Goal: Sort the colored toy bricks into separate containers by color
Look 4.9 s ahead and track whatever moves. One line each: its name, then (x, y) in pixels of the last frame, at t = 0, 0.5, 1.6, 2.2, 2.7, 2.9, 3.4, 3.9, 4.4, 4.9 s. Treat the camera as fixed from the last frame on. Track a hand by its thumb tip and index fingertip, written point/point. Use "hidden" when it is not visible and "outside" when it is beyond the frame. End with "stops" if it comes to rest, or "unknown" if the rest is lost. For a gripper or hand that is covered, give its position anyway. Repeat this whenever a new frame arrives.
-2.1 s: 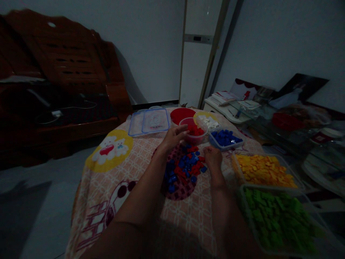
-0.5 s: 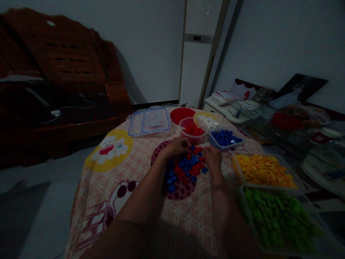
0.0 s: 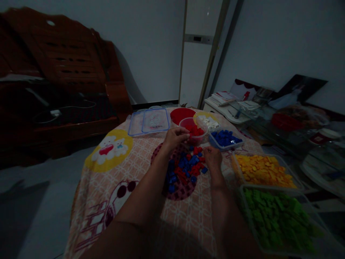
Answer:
small red toy brick: (198, 149) (198, 149) (196, 144) (193, 135) hidden hidden hidden hidden hidden hidden
left hand: (190, 136)/(189, 134) (190, 137)/(193, 136) (198, 144)/(197, 148) (191, 134)/(194, 131) (196, 153)/(201, 154) (195, 153)/(200, 153) (199, 145)/(200, 145) (189, 132)/(189, 124) (187, 161)/(189, 158) (193, 145)/(194, 145)

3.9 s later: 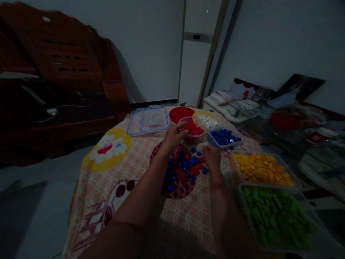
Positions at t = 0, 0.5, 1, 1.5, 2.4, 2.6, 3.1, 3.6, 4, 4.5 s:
square blue toy brick: (194, 150) (194, 150) (194, 150) (194, 150) (194, 150) (194, 150) (194, 150) (193, 149) (196, 150) (216, 138)
left hand: (188, 131)/(188, 123) (186, 160)/(189, 157) (192, 144)/(193, 144) (188, 132)/(186, 130) (174, 142)/(173, 144) stops
right hand: (204, 148)/(202, 149) (205, 148)/(202, 150) (204, 148)/(202, 150) (205, 148)/(202, 150) (198, 153)/(197, 151) (200, 151)/(199, 151) (219, 141)/(224, 136) (194, 149)/(190, 147) (198, 153)/(192, 151) (216, 143)/(213, 138)

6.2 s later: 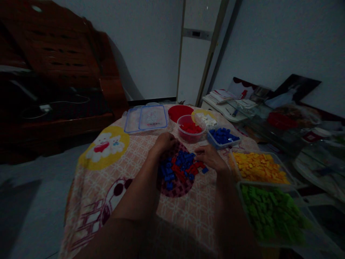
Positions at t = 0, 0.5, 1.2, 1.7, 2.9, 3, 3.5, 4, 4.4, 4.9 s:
small blue toy brick: hidden hidden hidden hidden (193, 156) (193, 156) (193, 156) (199, 145) (222, 139) hidden

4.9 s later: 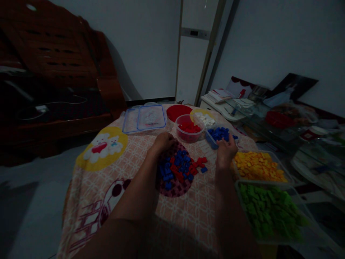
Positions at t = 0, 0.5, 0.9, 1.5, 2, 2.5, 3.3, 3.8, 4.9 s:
red toy brick: (204, 160) (204, 160) (203, 157) (215, 140) (214, 138) stops
right hand: (220, 142)/(229, 133) (212, 144)/(210, 140) (206, 162)/(201, 160) (213, 141)/(212, 137) (215, 141)/(214, 137) (197, 147)/(192, 146) (197, 157)/(191, 157) (210, 141)/(209, 139) (225, 135)/(222, 131)

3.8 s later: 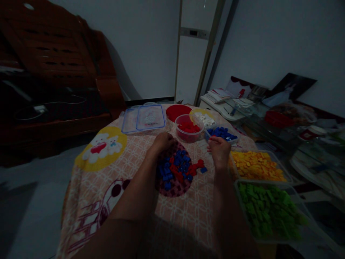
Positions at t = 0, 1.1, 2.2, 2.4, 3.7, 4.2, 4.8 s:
right hand: (210, 141)/(209, 139) (224, 135)/(221, 131) (210, 136)/(208, 135) (209, 136)/(206, 136) (201, 150)/(200, 155) (196, 163)/(198, 163) (188, 161)/(188, 159)

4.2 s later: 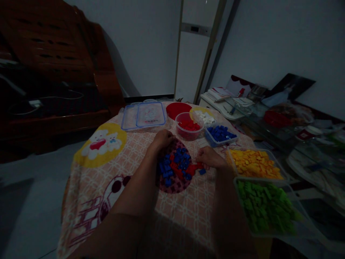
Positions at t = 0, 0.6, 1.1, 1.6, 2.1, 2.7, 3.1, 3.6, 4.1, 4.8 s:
pile of red and blue toy bricks: (177, 165) (177, 165) (177, 165) (177, 165) (177, 165) (177, 165) (177, 165) (177, 165) (179, 167) (192, 162)
left hand: (173, 138)/(172, 141) (174, 137)/(172, 140) (173, 138)/(172, 140) (174, 138)/(173, 140) (174, 137)/(173, 140) (174, 138)/(173, 140) (174, 138)/(173, 140) (173, 139)/(172, 141) (168, 149)/(169, 148) (193, 166)/(190, 148)
right hand: (196, 161)/(198, 161) (188, 158)/(188, 157) (206, 138)/(205, 141) (218, 136)/(216, 134) unknown

